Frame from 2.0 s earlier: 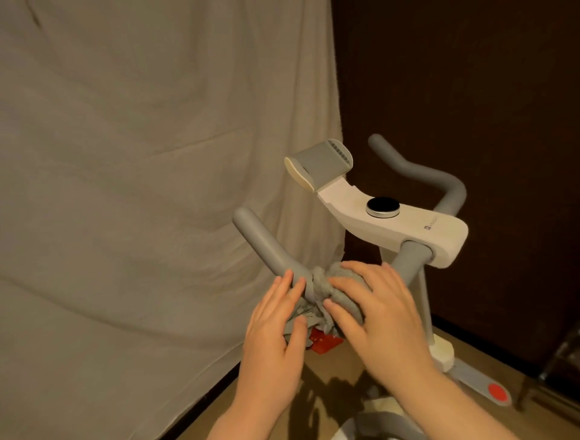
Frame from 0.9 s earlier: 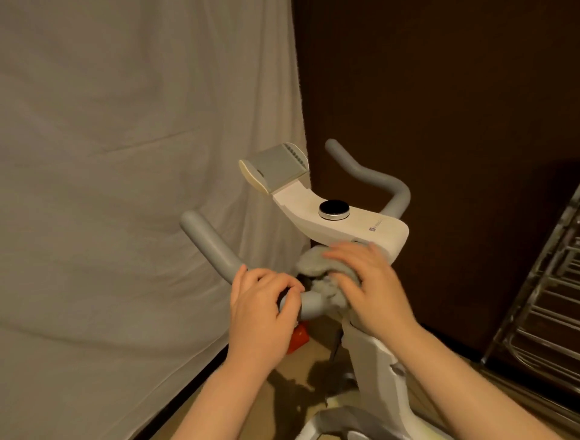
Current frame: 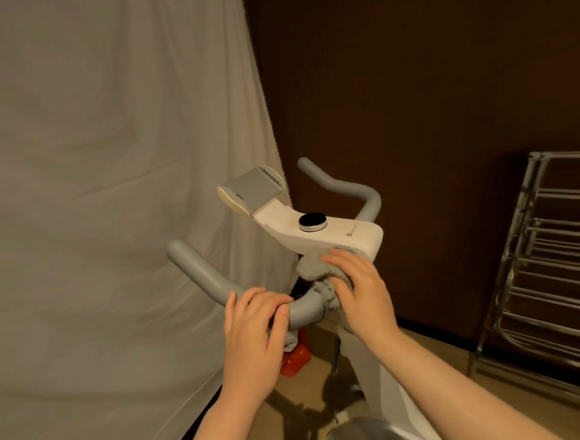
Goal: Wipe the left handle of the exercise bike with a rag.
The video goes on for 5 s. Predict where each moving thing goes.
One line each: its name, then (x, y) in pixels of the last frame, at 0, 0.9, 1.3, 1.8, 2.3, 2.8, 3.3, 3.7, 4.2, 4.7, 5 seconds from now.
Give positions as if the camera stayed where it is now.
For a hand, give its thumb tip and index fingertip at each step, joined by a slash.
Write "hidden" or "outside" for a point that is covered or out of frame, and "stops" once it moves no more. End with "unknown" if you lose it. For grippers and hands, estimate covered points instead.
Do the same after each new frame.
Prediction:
gray rag: (323, 273) (328, 266) (306, 290) (314, 293) (307, 285) (306, 276) (309, 282) (340, 280) (358, 261) (274, 297) (286, 300)
left hand: (282, 302)/(295, 306) (282, 301)/(295, 304) (280, 301)/(292, 304) (262, 300)/(271, 292) (266, 301)/(283, 291) (271, 299)/(284, 293) (277, 301)/(288, 294) (281, 308)/(288, 296) (281, 312)/(287, 299) (261, 307)/(248, 280) (260, 307)/(256, 288)
right hand: (332, 275)/(321, 252) (330, 260)/(330, 251) (289, 282)/(292, 285) (300, 283)/(309, 294) (307, 283)/(305, 287) (314, 263)/(311, 268) (313, 276)/(303, 270) (330, 286)/(346, 265) (356, 266)/(354, 268) (277, 296)/(265, 286) (281, 312)/(257, 285)

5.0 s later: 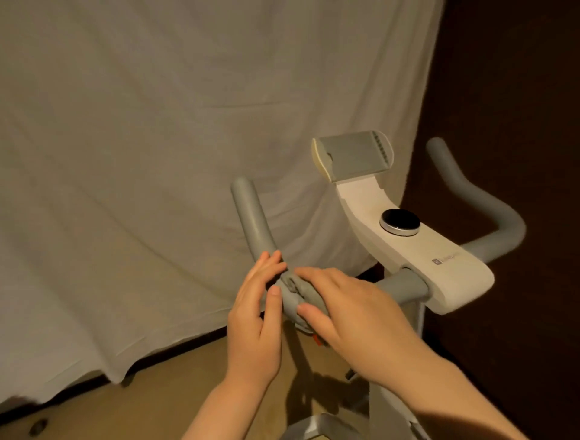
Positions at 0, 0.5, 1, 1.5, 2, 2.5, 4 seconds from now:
gray rag: (304, 296) (318, 307) (279, 276) (280, 269) (260, 234) (251, 238) (247, 201)
left hand: (276, 285)/(286, 262) (279, 292)/(279, 260) (259, 293)/(263, 266) (252, 276)/(249, 252) (247, 247)/(251, 227) (241, 249)/(248, 228) (256, 233)/(240, 206)
right hand: (289, 304)/(283, 262) (308, 320)/(294, 262) (269, 274)/(264, 229) (263, 264)/(272, 244) (251, 245)/(267, 211) (250, 237)/(258, 202) (241, 196)/(246, 175)

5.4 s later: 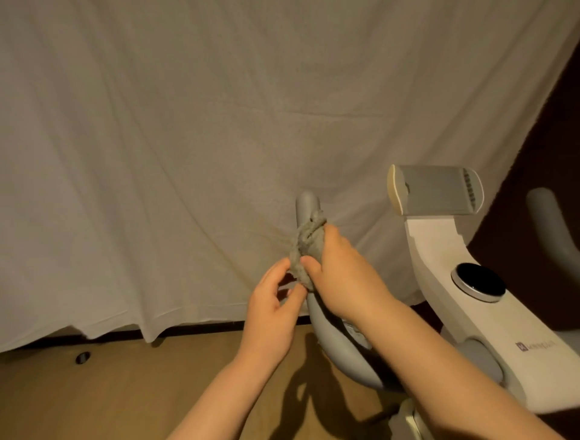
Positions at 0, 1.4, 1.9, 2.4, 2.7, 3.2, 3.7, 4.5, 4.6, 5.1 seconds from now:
gray rag: (309, 245) (334, 323) (429, 352) (474, 364) (445, 360) (437, 371) (342, 347) (332, 338) (315, 308) (332, 313)
left hand: (305, 282)/(309, 255) (313, 330)/(333, 319) (335, 345)/(363, 344) (353, 364)/(378, 355) (352, 362)/(377, 354) (356, 365)/(379, 357) (305, 321)/(324, 300) (295, 308)/(307, 281) (285, 303)/(304, 278) (300, 318)/(311, 294)
right hand: (302, 254)/(315, 226) (327, 338)/(339, 324) (419, 364)/(433, 336) (475, 371)/(497, 348) (452, 368)/(463, 337) (425, 375)/(452, 352) (335, 355)/(352, 312) (306, 365)/(323, 287) (292, 321)/(313, 274) (315, 318)/(339, 303)

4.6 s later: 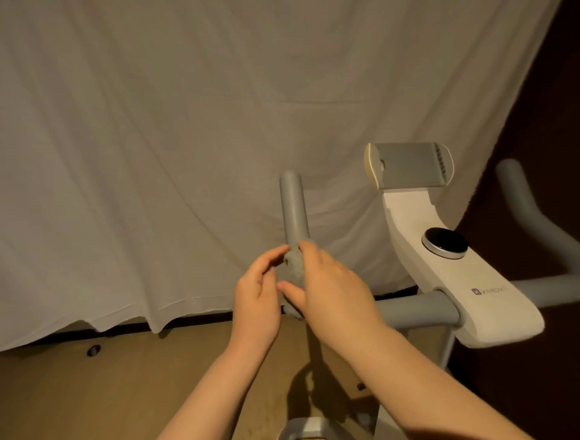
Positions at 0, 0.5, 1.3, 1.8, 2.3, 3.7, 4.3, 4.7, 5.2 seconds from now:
gray rag: (296, 269) (310, 271) (298, 201) (304, 196) (303, 213) (350, 296) (353, 314) (388, 324) (409, 307)
left hand: (271, 268)/(287, 245) (283, 278)/(293, 258) (284, 240)/(281, 214) (294, 242)/(288, 212) (276, 235)/(284, 220) (326, 300)/(344, 285) (322, 305)/(341, 284) (327, 310)/(346, 290) (349, 305)/(368, 301)
right hand: (276, 279)/(295, 241) (295, 274)/(317, 264) (289, 191)/(308, 191) (290, 187)/(291, 183) (282, 208)/(305, 193) (341, 286)/(344, 274) (348, 308)/(372, 292) (384, 323)/(409, 298) (396, 307)/(421, 292)

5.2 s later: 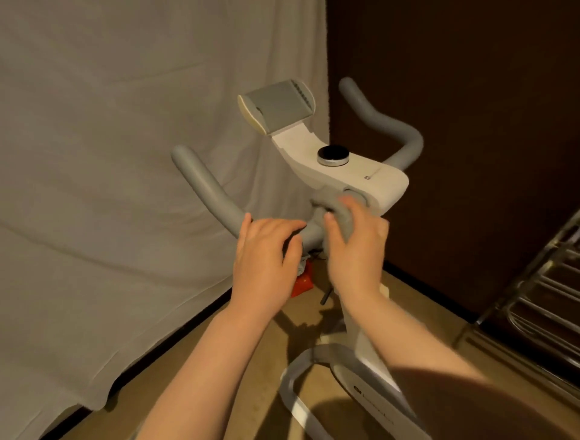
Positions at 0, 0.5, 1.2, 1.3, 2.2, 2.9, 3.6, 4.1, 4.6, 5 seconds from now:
gray rag: (335, 209) (345, 220) (352, 208) (331, 219) (338, 204) (276, 227) (231, 219) (202, 180) (181, 161) (222, 202)
left hand: (296, 231)/(307, 221) (303, 229)/(313, 218) (299, 228)/(308, 222) (298, 227)/(306, 225) (297, 229)/(309, 225) (246, 241)/(251, 220) (210, 222)/(211, 201) (202, 218)/(197, 194) (231, 220)/(207, 198) (226, 248)/(242, 229)
right hand: (328, 213)/(338, 194) (348, 205)/(349, 201) (344, 207)/(362, 206) (319, 218)/(346, 213) (338, 201)/(335, 190) (275, 227)/(267, 216) (223, 238)/(211, 200) (193, 181)/(186, 156) (171, 172)/(167, 136) (221, 215)/(210, 185)

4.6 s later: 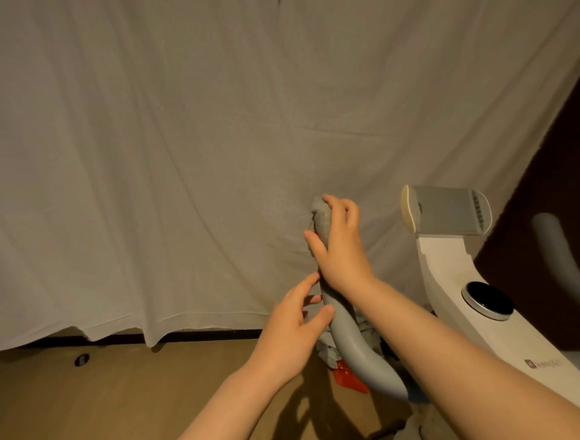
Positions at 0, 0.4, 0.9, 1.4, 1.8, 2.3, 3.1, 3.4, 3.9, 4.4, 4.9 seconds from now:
gray rag: (322, 220) (336, 279) (379, 349) (423, 369) (467, 391) (432, 396) (435, 364) (426, 363) (434, 386) (384, 368) (458, 373)
left hand: (334, 302)/(324, 266) (313, 326)/(340, 322) (351, 333)/(366, 331) (375, 349)/(389, 367) (378, 351)/(392, 365) (375, 349)/(388, 364) (379, 345)/(391, 364) (379, 342)/(395, 360) (388, 380)/(370, 324) (352, 381)/(367, 326) (349, 372)/(364, 329)
right hand: (309, 226)/(324, 195) (327, 292)/(334, 256) (377, 362)/(383, 329) (423, 376)/(419, 339) (458, 386)/(498, 391) (496, 387)/(440, 372) (424, 359)/(429, 346) (421, 359)/(405, 343) (412, 349)/(412, 366) (367, 347)/(381, 345) (452, 345)/(436, 349)

